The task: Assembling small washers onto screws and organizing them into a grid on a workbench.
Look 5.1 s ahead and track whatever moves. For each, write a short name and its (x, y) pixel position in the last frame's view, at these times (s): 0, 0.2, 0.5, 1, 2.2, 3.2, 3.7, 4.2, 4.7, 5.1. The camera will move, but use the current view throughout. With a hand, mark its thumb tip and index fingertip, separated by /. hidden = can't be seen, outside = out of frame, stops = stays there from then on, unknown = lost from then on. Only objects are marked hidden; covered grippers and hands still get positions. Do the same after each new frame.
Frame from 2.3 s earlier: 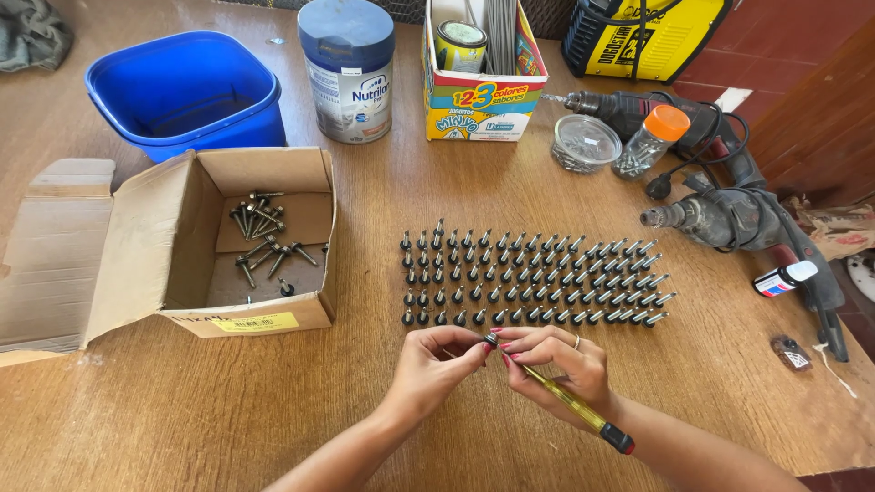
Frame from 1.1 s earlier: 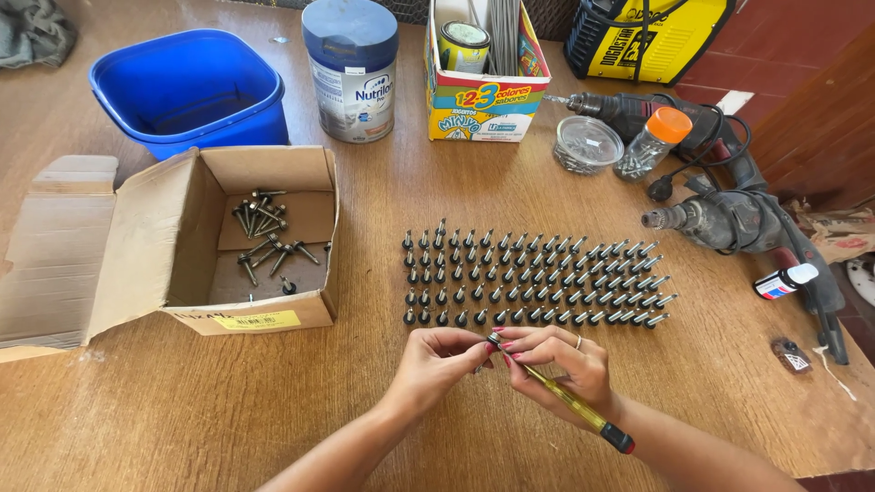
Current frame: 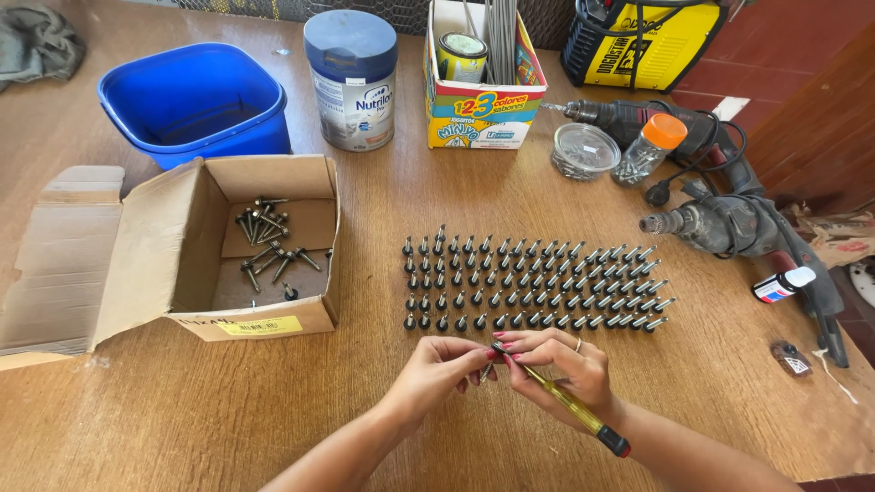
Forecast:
yellow screwdriver with black and red cap: (569, 405) (570, 405) (567, 404) (571, 409) (569, 407) (568, 405) (558, 401) (592, 361) (551, 375) (551, 394)
metal screw with black washer: (494, 357) (490, 354) (490, 357) (493, 353) (490, 354) (490, 355) (491, 355) (491, 336) (499, 345) (496, 353)
left hand: (492, 353)/(502, 360) (489, 350)/(494, 354) (493, 356)/(498, 357) (494, 356)/(495, 353) (493, 354)/(496, 352) (491, 352)/(495, 359) (496, 358)/(499, 366) (493, 355)/(493, 342) (499, 360)/(501, 344) (503, 365)/(505, 342)
right hand: (505, 367)/(517, 367) (506, 372)/(520, 371) (503, 371)/(515, 368) (506, 373)/(520, 373) (505, 369)/(522, 373) (503, 369)/(518, 370) (497, 369)/(505, 363) (546, 350)/(516, 331) (500, 365)/(484, 367) (502, 367)/(497, 346)

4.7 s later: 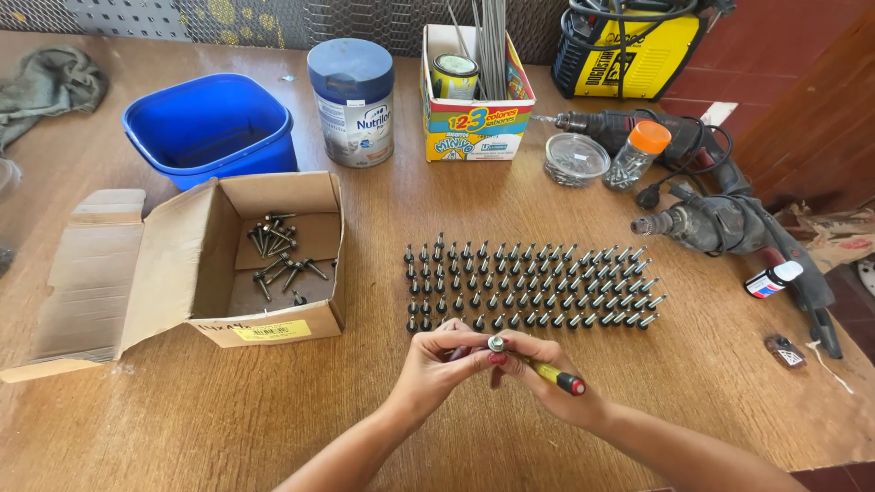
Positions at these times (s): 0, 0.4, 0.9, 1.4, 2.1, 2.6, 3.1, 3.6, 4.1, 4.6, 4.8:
yellow screwdriver with black and red cap: (544, 370) (546, 389) (543, 390) (548, 406) (560, 389) (724, 325) (661, 352) (609, 393) (520, 409) (587, 346) (569, 339)
metal screw with black washer: (495, 344) (492, 352) (494, 346) (298, 254) (314, 270) stops
metal screw with black washer: (648, 321) (648, 321) (648, 321) (648, 321) (648, 321) (648, 321) (644, 322) (569, 299) (489, 324) (485, 336) (481, 333)
left hand: (495, 359)/(497, 344) (499, 363)/(500, 340) (496, 357)/(499, 339) (307, 257)/(299, 253) (410, 316)/(404, 297) (401, 308)/(406, 288) (403, 310)/(410, 291) (465, 345)/(468, 332) (492, 329)/(506, 328) (487, 340)/(499, 346) (485, 340)/(494, 341)
right hand: (495, 363)/(481, 365) (499, 365)/(493, 345) (499, 356)/(497, 346) (496, 370)/(491, 358) (529, 331)/(509, 316) (681, 286)/(677, 272) (643, 328)/(640, 314) (579, 321)/(586, 311) (496, 363)/(496, 352) (533, 320)/(517, 307) (509, 337)/(502, 321)

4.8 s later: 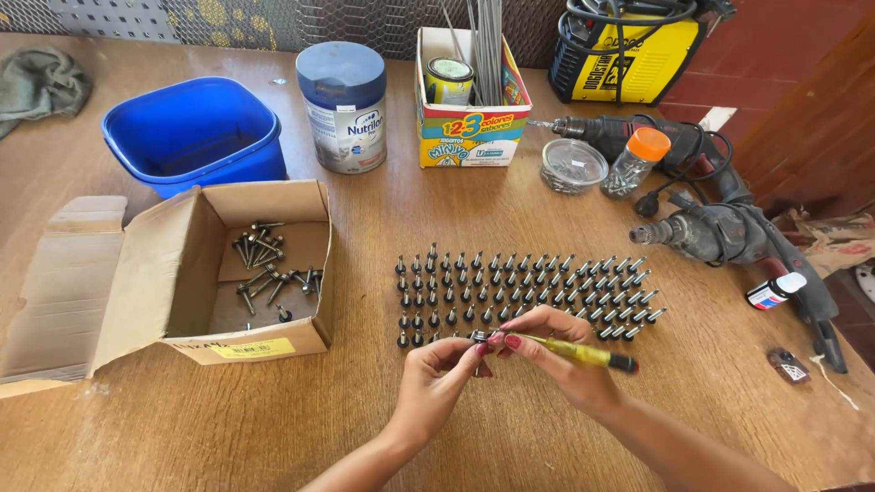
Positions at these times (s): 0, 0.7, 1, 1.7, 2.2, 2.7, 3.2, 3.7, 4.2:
yellow screwdriver with black and red cap: (571, 351) (579, 360) (576, 366) (576, 369) (576, 374) (575, 380) (575, 384) (566, 386) (578, 385)
right hand: (509, 349)/(502, 332) (510, 357)/(513, 349) (509, 361)/(521, 359) (506, 363)/(522, 358) (506, 363)/(518, 360) (505, 364)/(519, 363) (503, 366)/(516, 368) (498, 366)/(511, 368) (507, 365)/(520, 365)

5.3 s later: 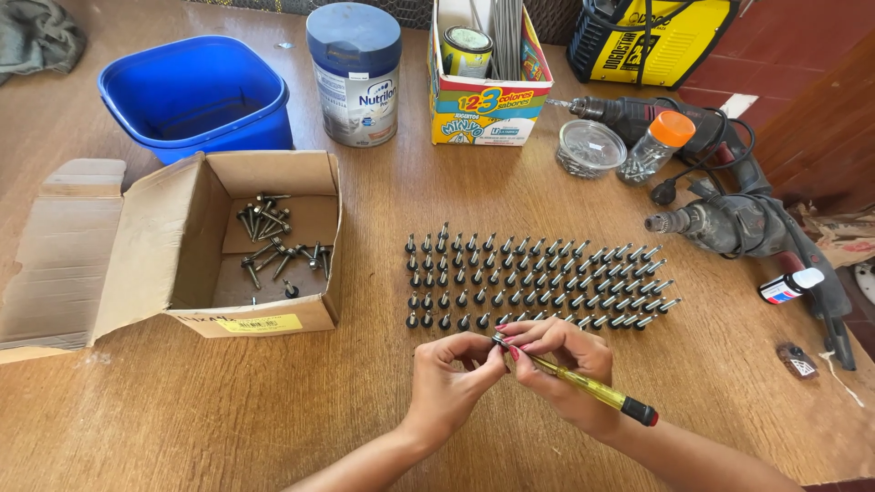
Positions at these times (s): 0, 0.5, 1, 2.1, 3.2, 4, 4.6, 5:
yellow screwdriver with black and red cap: (587, 385) (599, 376) (604, 375) (593, 380) (598, 378) (598, 378) (596, 377) (590, 377)
left hand: (503, 352)/(505, 359) (502, 338)/(519, 353) (506, 344)/(517, 347) (509, 348)/(516, 347) (507, 343)/(513, 343) stops

